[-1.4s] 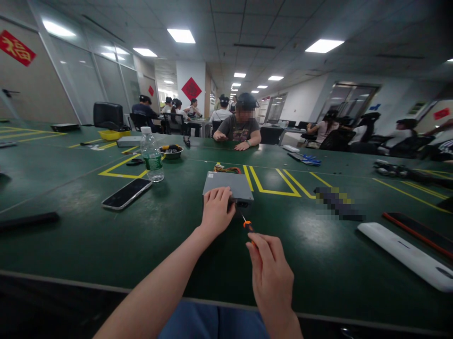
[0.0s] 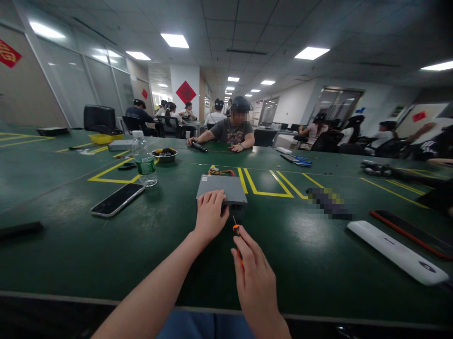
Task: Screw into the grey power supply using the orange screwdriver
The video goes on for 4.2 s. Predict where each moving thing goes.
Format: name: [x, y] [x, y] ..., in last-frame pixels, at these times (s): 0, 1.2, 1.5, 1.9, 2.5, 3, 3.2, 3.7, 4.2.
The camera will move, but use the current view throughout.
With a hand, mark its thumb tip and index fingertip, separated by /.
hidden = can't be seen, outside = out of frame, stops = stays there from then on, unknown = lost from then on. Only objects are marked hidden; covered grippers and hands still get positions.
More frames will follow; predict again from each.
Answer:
orange and black screwdriver: [239, 236] [243, 235] [239, 237] [243, 237] [244, 237] [260, 239] [260, 239] [260, 240] [255, 242]
right hand: [239, 250]/[235, 237] [242, 245]/[241, 235] [239, 251]/[236, 233] [240, 249]/[241, 237] [247, 251]/[244, 239] [261, 253]/[261, 241] [263, 252]/[261, 241] [263, 252]/[261, 241] [255, 259]/[251, 243]

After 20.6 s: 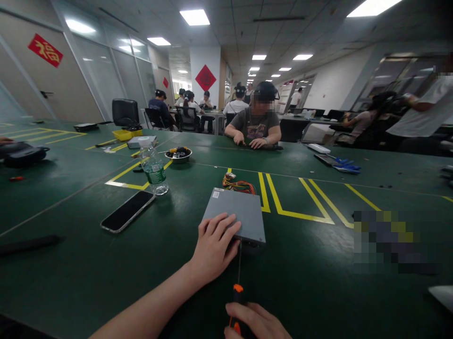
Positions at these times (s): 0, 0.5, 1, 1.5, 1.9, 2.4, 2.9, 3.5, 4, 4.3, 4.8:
orange and black screwdriver: hidden hidden hidden [236, 300] [232, 303] [227, 302] [230, 301] stops
left hand: [238, 240]/[241, 226] [238, 240]/[241, 225] [237, 241]/[240, 226] [237, 242]/[240, 226] [235, 243]/[240, 228] [228, 242]/[233, 227] stops

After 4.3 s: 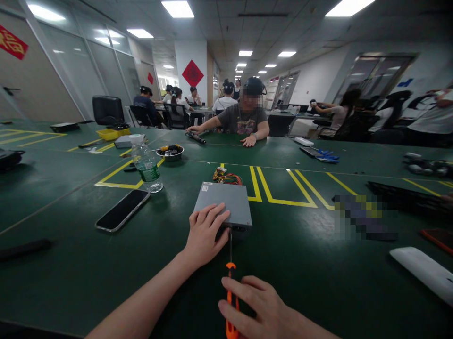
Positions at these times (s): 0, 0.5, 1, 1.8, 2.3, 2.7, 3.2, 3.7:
orange and black screwdriver: [231, 274] [231, 275] [230, 274] [238, 276] [255, 278] [255, 277] [246, 277] [250, 276]
right hand: [232, 338]/[222, 309] [234, 314]/[224, 309] [236, 316]/[226, 309] [250, 323]/[236, 309] [266, 335]/[255, 312] outside/[253, 306] [243, 309]/[236, 303] [255, 325]/[241, 306]

